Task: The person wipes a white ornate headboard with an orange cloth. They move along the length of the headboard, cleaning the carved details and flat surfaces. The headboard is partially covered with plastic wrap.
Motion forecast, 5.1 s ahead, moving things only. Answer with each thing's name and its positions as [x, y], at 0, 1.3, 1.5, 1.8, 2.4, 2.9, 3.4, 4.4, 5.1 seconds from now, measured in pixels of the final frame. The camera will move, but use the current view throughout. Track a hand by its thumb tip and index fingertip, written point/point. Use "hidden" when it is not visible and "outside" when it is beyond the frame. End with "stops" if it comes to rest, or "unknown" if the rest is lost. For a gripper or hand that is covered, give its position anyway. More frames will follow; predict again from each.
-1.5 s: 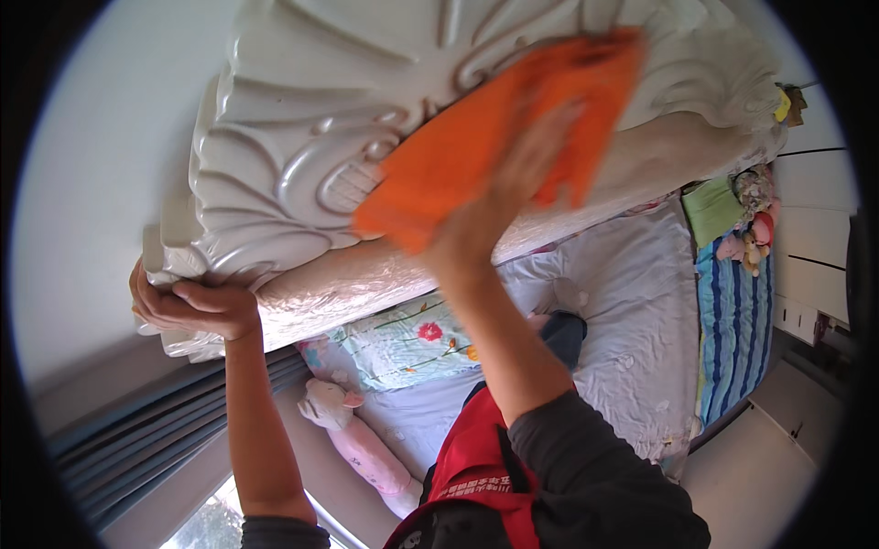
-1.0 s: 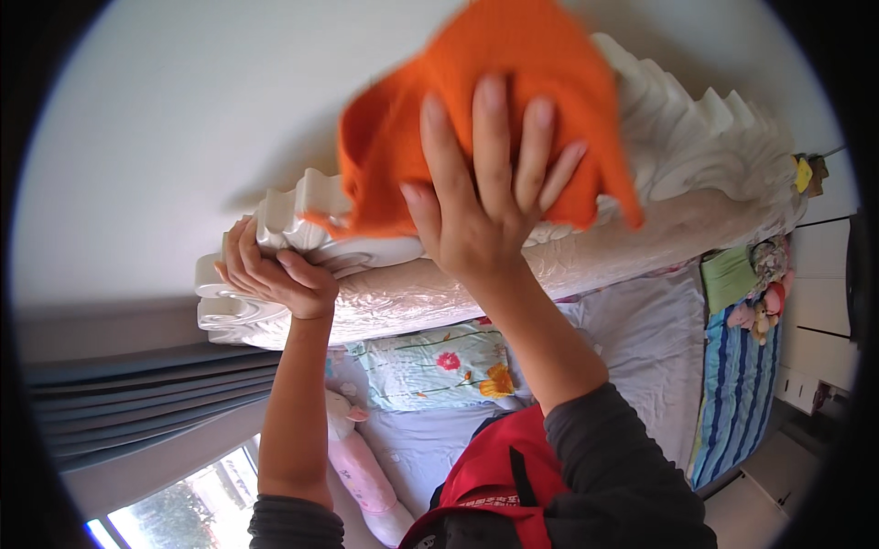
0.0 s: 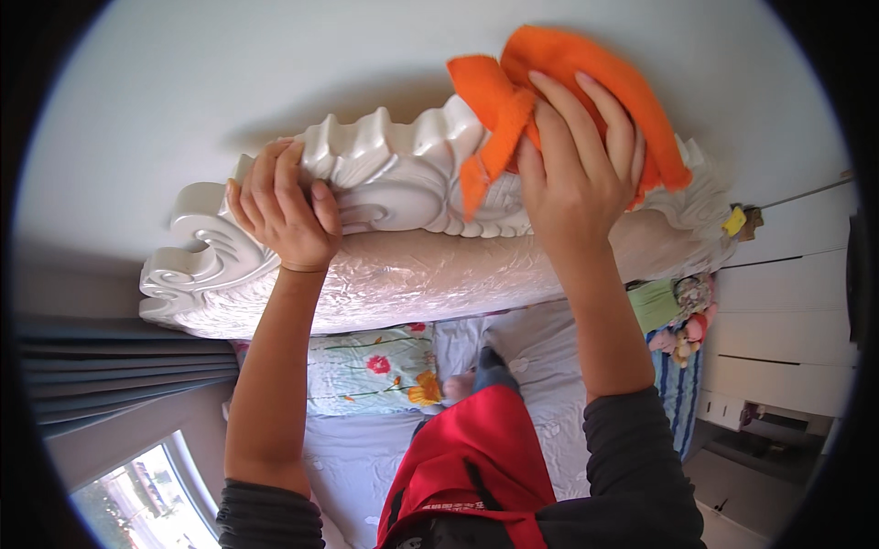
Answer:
orange cloth: [570, 117] [475, 131] [481, 133] [588, 106] [572, 103] [571, 194] [554, 189] [319, 168] [308, 174]
left hand: [317, 179]/[296, 141] [323, 192]/[308, 157] [326, 195]/[313, 158] [330, 199]/[314, 163] [326, 196]/[301, 157] [326, 192]/[300, 155] [317, 198]/[289, 163] [285, 400]/[265, 380] [279, 423]/[257, 407]
right hand: [530, 123]/[532, 97] [419, 171]/[424, 138] [417, 173]/[425, 139] [560, 130]/[569, 88] [549, 122]/[552, 89] [534, 208]/[558, 166] [486, 212]/[520, 168] [284, 182]/[298, 126] [274, 179]/[276, 142]

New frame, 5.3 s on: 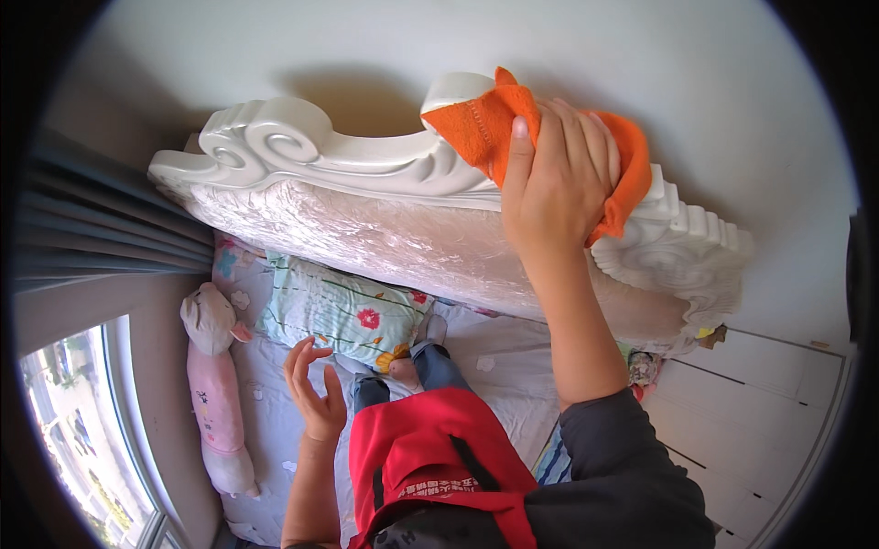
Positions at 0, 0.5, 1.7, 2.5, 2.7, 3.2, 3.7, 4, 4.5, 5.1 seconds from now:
orange cloth: [543, 151] [420, 167] [650, 250] [665, 219] [678, 213] [681, 223] [690, 238] [723, 237] [695, 227] [690, 229]
left hand: [325, 368]/[309, 344] [306, 379]/[289, 359] [284, 388]/[271, 367] [364, 370]/[354, 346] [409, 367]/[399, 343] [417, 348]/[408, 321] [415, 350]/[406, 325] [405, 356]/[396, 332] [416, 352]/[410, 326] [411, 351]/[404, 325]
right hand: [508, 126]/[528, 104] [390, 165]/[363, 129] [621, 249]/[606, 231] [646, 216]/[656, 183] [652, 214]/[672, 174] [654, 225]/[679, 197] [662, 248]/[669, 242] [692, 231]/[716, 213] [677, 222]/[688, 204] [670, 223]/[688, 200]

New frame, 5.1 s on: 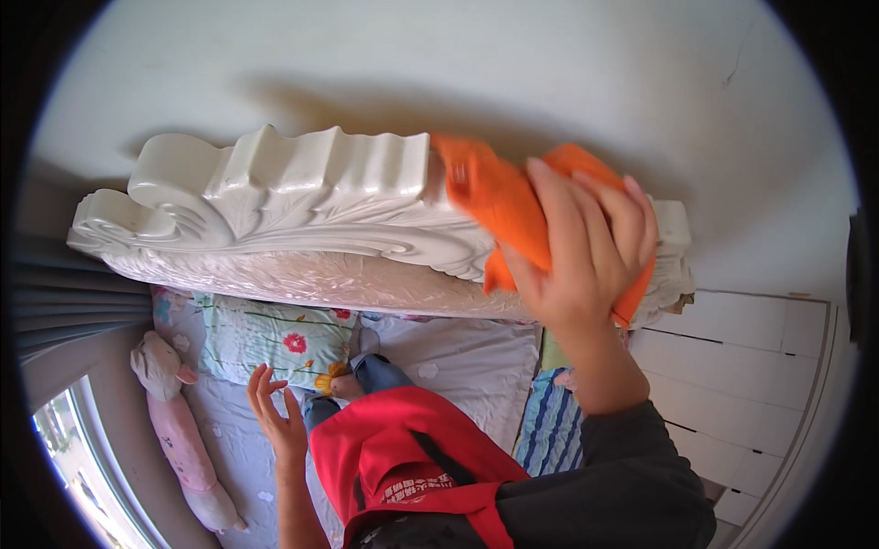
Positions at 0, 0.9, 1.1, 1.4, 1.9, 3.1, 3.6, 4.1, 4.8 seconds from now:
orange cloth: [549, 220] [605, 249] [593, 235] [603, 244] [566, 221] [508, 220] [501, 218] [455, 228] [394, 211]
left hand: [286, 392]/[269, 369] [301, 379]/[286, 355] [303, 380]/[289, 355] [309, 382]/[295, 358] [313, 388]/[302, 364] [299, 397]/[286, 377] [301, 401]/[287, 380] [307, 394]/[295, 372] [307, 401]/[292, 383]
right hand: [516, 216]/[536, 176] [575, 247]/[617, 222] [565, 213]/[606, 185] [567, 243]/[581, 223] [524, 232]/[522, 190] [436, 195]/[450, 162] [426, 217]/[440, 187] [394, 252]/[367, 227] [388, 210]/[342, 183]

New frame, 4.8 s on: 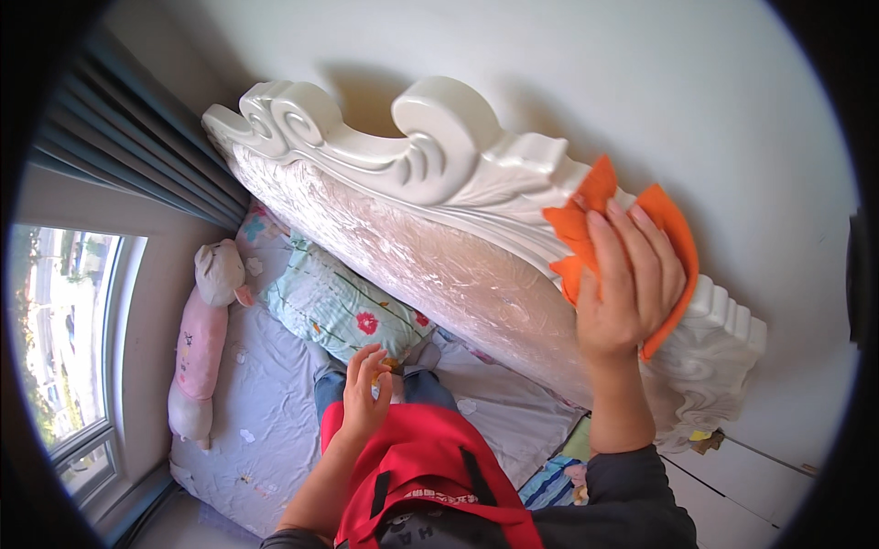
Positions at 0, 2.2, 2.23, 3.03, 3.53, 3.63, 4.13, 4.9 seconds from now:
orange cloth: [621, 250] [337, 94] [324, 101] [288, 102] [361, 158] [367, 155] [390, 173] [527, 228]
left hand: [385, 375]/[383, 352] [206, 315]/[202, 297] [207, 314]/[202, 295] [204, 306]/[201, 288] [219, 318]/[217, 301] [228, 319]/[225, 300] [263, 319]/[261, 299] [280, 318]/[278, 296]
right hand: [610, 247]/[599, 212] [293, 117]/[306, 111] [288, 119]/[301, 114] [267, 114]/[266, 102] [356, 145]/[378, 112] [358, 140]/[384, 109] [391, 189]/[377, 157] [486, 221]/[485, 188]

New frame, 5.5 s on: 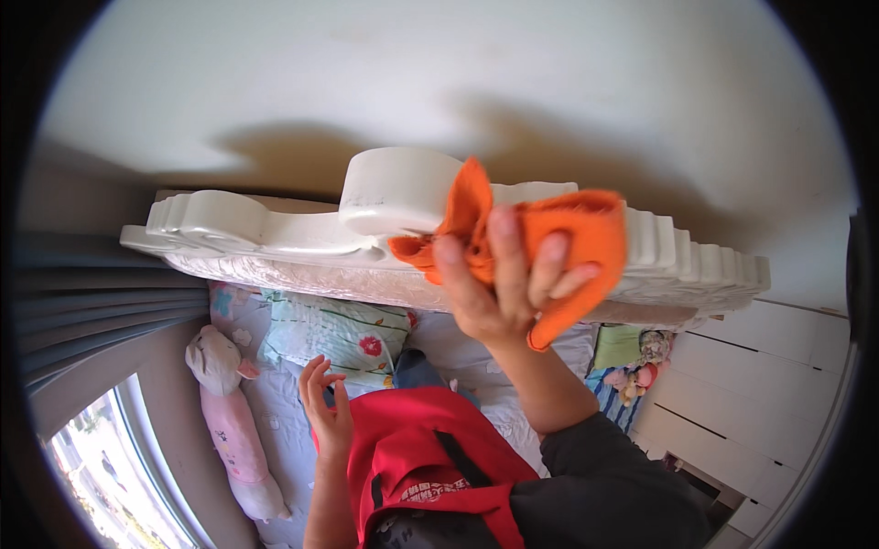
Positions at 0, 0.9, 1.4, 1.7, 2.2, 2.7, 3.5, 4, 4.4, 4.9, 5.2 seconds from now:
orange cloth: [522, 244] [570, 209] [561, 224] [526, 218] [551, 238] [556, 283] [199, 220] [182, 224] [176, 230] [177, 243] [173, 230]
blue and grey curtain: [93, 299] [93, 299] [93, 299] [93, 299] [93, 299] [93, 299] [93, 299] [93, 299] [93, 299] [127, 320] [126, 318]
left hand: [334, 384]/[326, 363] [299, 381]/[292, 361] [297, 378]/[290, 357] [297, 378]/[289, 358] [306, 380]/[299, 358] [309, 385]/[301, 365] [121, 518]/[117, 525] [101, 484]/[98, 481] [133, 303]/[122, 281] [109, 314]/[103, 297] [110, 308]/[105, 293]
right hand: [439, 240]/[435, 211] [514, 201]/[522, 180] [501, 230]/[523, 210] [491, 185]/[497, 166] [470, 267]/[493, 221] [507, 275]/[514, 258] [204, 243]/[181, 236] [192, 238]/[170, 241] [183, 245]/[166, 243] [172, 260]/[161, 248] [167, 249]/[158, 240]

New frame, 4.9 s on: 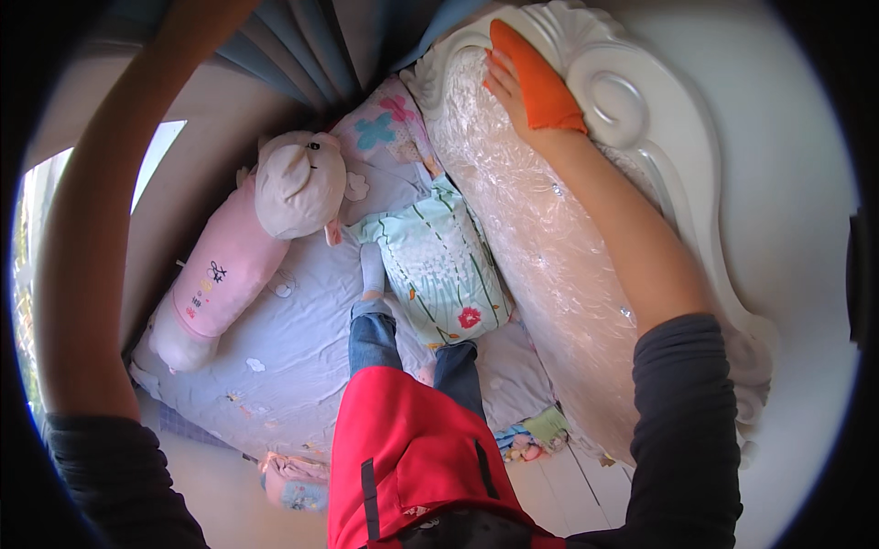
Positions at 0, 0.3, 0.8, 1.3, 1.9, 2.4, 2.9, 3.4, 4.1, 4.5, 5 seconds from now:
orange cloth: [536, 82] [483, 26] [572, 23] [708, 264] [574, 82] [417, 67] [455, 67] [674, 183] [624, 99] [630, 71] [694, 263]
blue and grey curtain: [309, 44] [311, 39] [313, 20] outside [325, 44] [322, 52] [319, 60] [297, 2] [263, 26] stops
right hand: [490, 76]/[488, 37] [442, 26]/[437, 1] [524, 16]/outside [683, 257]/[704, 222] [552, 99]/[531, 64] [399, 66]/[402, 55] [445, 89]/[438, 74] [647, 214]/[643, 159] [586, 156]/[576, 110] [594, 105]/[574, 66] [666, 294]/[669, 257]

